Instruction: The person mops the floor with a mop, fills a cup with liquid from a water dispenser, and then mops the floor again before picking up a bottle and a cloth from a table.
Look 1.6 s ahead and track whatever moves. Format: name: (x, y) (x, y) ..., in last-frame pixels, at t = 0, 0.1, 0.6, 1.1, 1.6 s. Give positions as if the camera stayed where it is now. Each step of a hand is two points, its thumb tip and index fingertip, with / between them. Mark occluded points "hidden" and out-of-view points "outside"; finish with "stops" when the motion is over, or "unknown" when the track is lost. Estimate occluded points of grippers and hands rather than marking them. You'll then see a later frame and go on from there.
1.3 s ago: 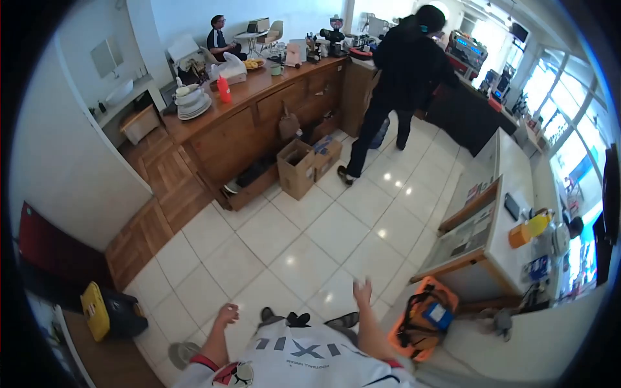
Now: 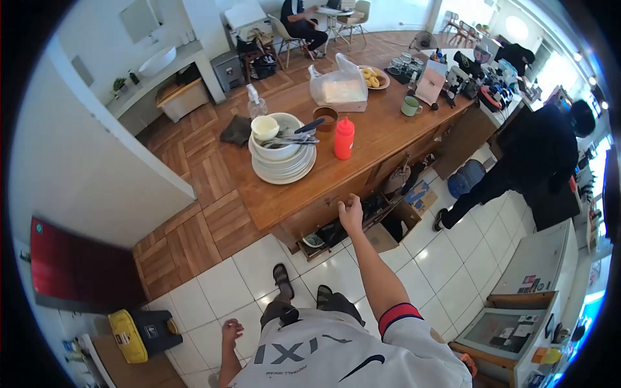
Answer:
red squeeze bottle: (343, 140) (343, 140) (343, 140) (343, 140) (358, 128)
left hand: (234, 320)/(235, 320) (244, 317)/(244, 316) (206, 206)/(207, 209) (236, 241)/(237, 243) (226, 252)/(227, 253)
right hand: (341, 204)/(352, 197) (343, 207)/(354, 201) (431, 230)/(435, 231) (347, 157)/(368, 139) (345, 135)/(360, 126)

